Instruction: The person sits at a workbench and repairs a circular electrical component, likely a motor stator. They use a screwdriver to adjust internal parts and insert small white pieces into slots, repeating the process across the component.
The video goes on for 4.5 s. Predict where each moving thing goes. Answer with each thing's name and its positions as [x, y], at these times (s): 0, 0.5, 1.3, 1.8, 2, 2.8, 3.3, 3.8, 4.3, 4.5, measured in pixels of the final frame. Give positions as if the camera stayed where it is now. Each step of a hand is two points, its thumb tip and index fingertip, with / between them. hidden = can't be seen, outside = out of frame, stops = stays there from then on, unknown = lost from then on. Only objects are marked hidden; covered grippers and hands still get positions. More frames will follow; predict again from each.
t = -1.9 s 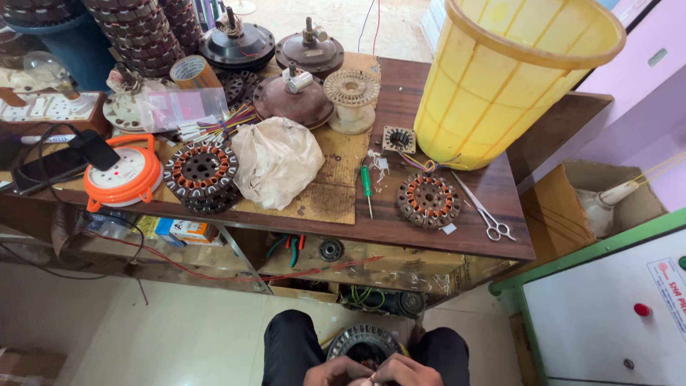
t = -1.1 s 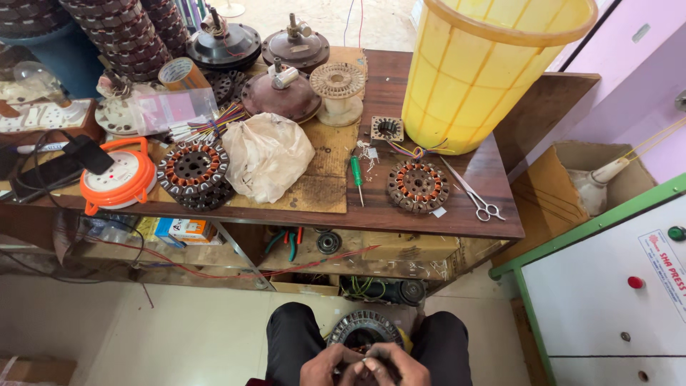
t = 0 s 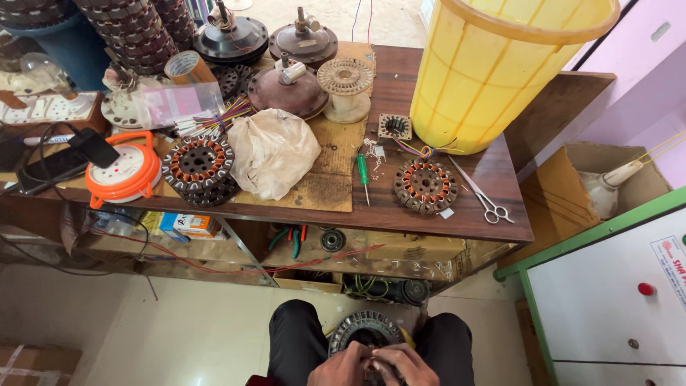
copper-wound stator with steel shaft: [368, 356] [370, 352] [370, 352] [370, 352] [370, 352] [376, 354] [372, 358] [372, 341] [377, 341] [377, 345]
small white insulation piece: [378, 358] [369, 370] [373, 375] [375, 378] [376, 379] [412, 358] [438, 351] [405, 350] [398, 351] [393, 348]
left hand: [364, 358]/[362, 354] [360, 366]/[363, 364] [365, 359]/[358, 359] [361, 368]/[361, 365] [363, 375]/[364, 374] [366, 372]/[386, 352] [368, 364]/[377, 335] [373, 352]/[380, 326] [378, 351]/[381, 325] [379, 356]/[383, 329]
right hand: [378, 359]/[377, 352] [369, 373]/[373, 373] [378, 355]/[376, 352] [379, 368]/[378, 364] [382, 370]/[385, 373] [418, 360]/[415, 356] [443, 351]/[441, 346] [411, 351]/[414, 346] [402, 349]/[402, 343] [400, 351]/[402, 346]

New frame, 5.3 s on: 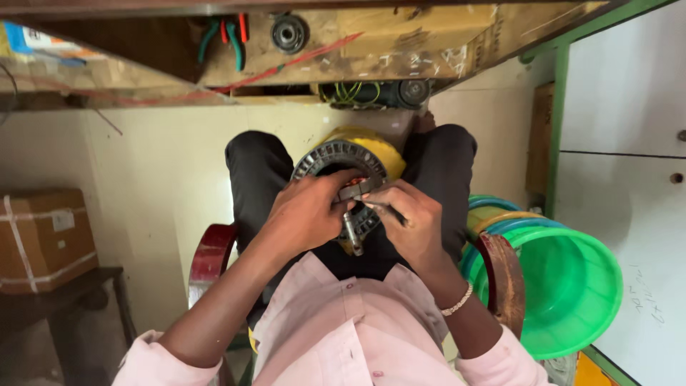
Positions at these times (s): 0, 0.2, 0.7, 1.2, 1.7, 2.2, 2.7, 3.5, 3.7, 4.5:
copper-wound stator with steel shaft: [352, 192] [352, 193] [355, 189] [359, 184] [340, 218] [346, 217] [347, 216] [343, 211] stops
left hand: [348, 203]/[361, 176] [349, 204]/[361, 177] [350, 203]/[356, 184] [352, 202]/[350, 189] [335, 242]/[344, 200] [350, 231]/[336, 202] [350, 227]/[333, 201] [350, 218]/[327, 196] [349, 218]/[328, 196] [354, 225]/[330, 202]
right hand: [370, 200]/[371, 195] [371, 203]/[367, 197] [371, 204]/[360, 199] [362, 201]/[353, 198] [352, 229]/[361, 196] [362, 228]/[356, 195] [356, 227]/[353, 194] [352, 216]/[352, 186] [353, 218]/[351, 191] [353, 217]/[354, 195]

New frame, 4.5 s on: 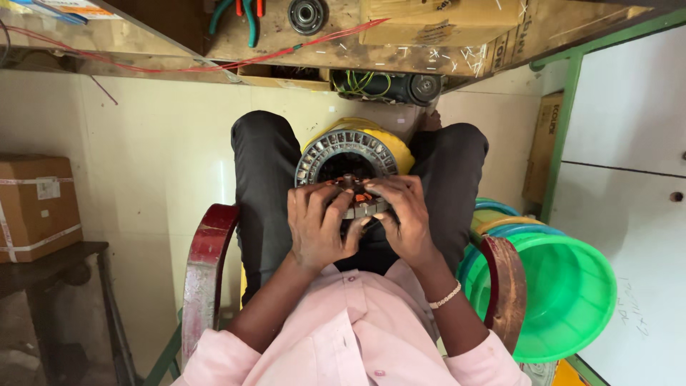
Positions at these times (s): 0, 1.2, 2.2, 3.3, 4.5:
copper-wound stator with steel shaft: [358, 204] [361, 197] [370, 195] [388, 196] [360, 189]
left hand: [369, 216]/[349, 190] [357, 226]/[365, 193] [359, 223]/[369, 192] [366, 231]/[392, 182] [341, 213]/[388, 168]
right hand: [369, 208]/[373, 186] [386, 220]/[381, 217] [394, 220]/[386, 216] [519, 244]/[521, 232] outside

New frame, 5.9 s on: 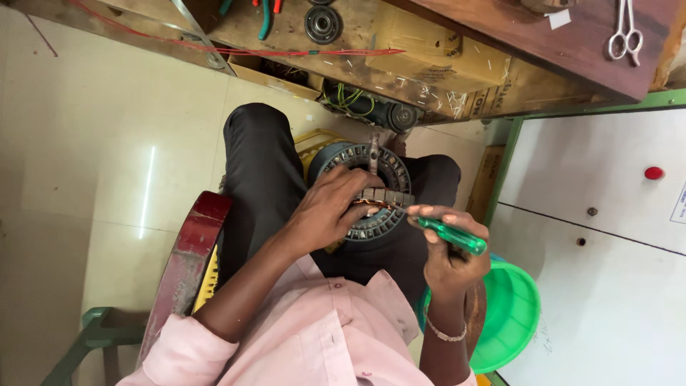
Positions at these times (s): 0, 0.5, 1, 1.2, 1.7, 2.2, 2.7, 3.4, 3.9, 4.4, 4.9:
green-handled screwdriver: [437, 228] [437, 221] [459, 197] [478, 211] [433, 214] [425, 245] [430, 236] [466, 223] [447, 216] [443, 202] [443, 232]
left hand: [372, 209]/[377, 183] [370, 211]/[379, 182] [370, 211]/[378, 182] [373, 211]/[379, 182] [376, 216]/[382, 181] [374, 217]/[391, 180] [378, 211]/[392, 178] [388, 206]/[394, 177] [386, 211]/[399, 181] stops
right hand: [428, 226]/[448, 216] [429, 218]/[451, 205] [452, 201]/[469, 173] [472, 205]/[495, 184] [425, 211]/[446, 191] [411, 242]/[430, 235] [419, 228]/[441, 222] [465, 223]/[512, 201] [443, 217]/[493, 201] [449, 207]/[488, 183] [440, 229]/[479, 228]

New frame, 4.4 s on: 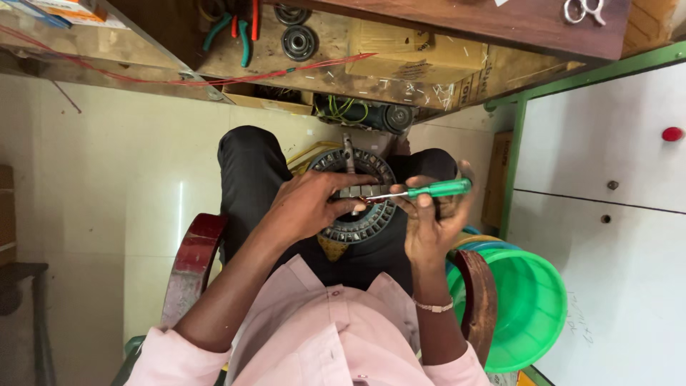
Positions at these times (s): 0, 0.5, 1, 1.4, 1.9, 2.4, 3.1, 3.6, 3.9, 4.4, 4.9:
copper-wound stator with steel shaft: [355, 192] [357, 191] [354, 191] [350, 193] [351, 196] [355, 192] [355, 195] [361, 203] [360, 205] [357, 204] [342, 197]
green-handled screwdriver: [421, 191] [424, 220] [416, 196] [400, 191] [383, 230] [438, 84] hidden hidden hidden hidden hidden
left hand: [363, 209]/[373, 176] [361, 209]/[373, 176] [362, 207]/[374, 174] [362, 209]/[373, 175] [360, 212]/[374, 179] [355, 207]/[361, 175] [355, 209]/[364, 182] [353, 214]/[368, 186] [352, 216]/[364, 188] [350, 213]/[362, 185] [326, 212]/[334, 182]
right hand: [426, 194]/[464, 166] [420, 217]/[458, 211] [413, 196]/[452, 171] [396, 193]/[421, 163] [371, 224]/[380, 214] [427, 103]/[448, 72] [379, 211]/[381, 179] [375, 212]/[375, 177] [369, 215]/[369, 176] [371, 218]/[365, 171] [381, 299]/[399, 249]

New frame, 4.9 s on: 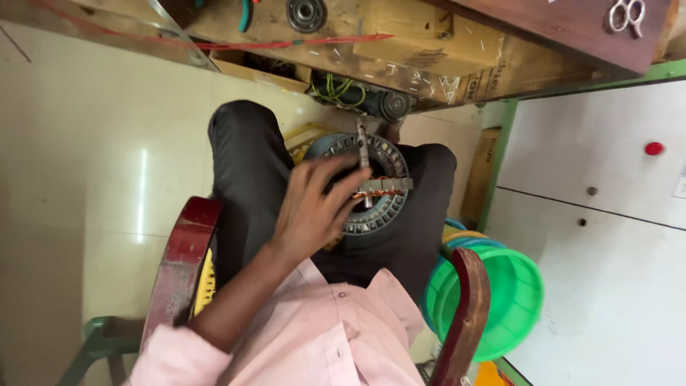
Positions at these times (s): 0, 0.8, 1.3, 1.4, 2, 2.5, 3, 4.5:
copper-wound stator with steel shaft: [371, 187] [368, 175] [381, 177] [377, 180] [378, 176] [379, 175] [382, 178] [382, 181]
small white insulation piece: hidden hidden [452, 277] [421, 222] [372, 208] [373, 212] [411, 190] [392, 189]
left hand: [351, 200]/[368, 170] [336, 201]/[367, 186] [363, 208]/[369, 172] [371, 201]/[374, 153] [367, 186]/[389, 162] [370, 189]/[390, 164] [372, 192]/[394, 164] [376, 194]/[393, 163]
right hand: [415, 299]/[436, 247] [426, 312]/[439, 287] [438, 258]/[451, 250] [422, 217]/[433, 214] [374, 200]/[385, 204] [378, 206]/[386, 207] [411, 188]/[428, 189] [399, 197]/[400, 192]

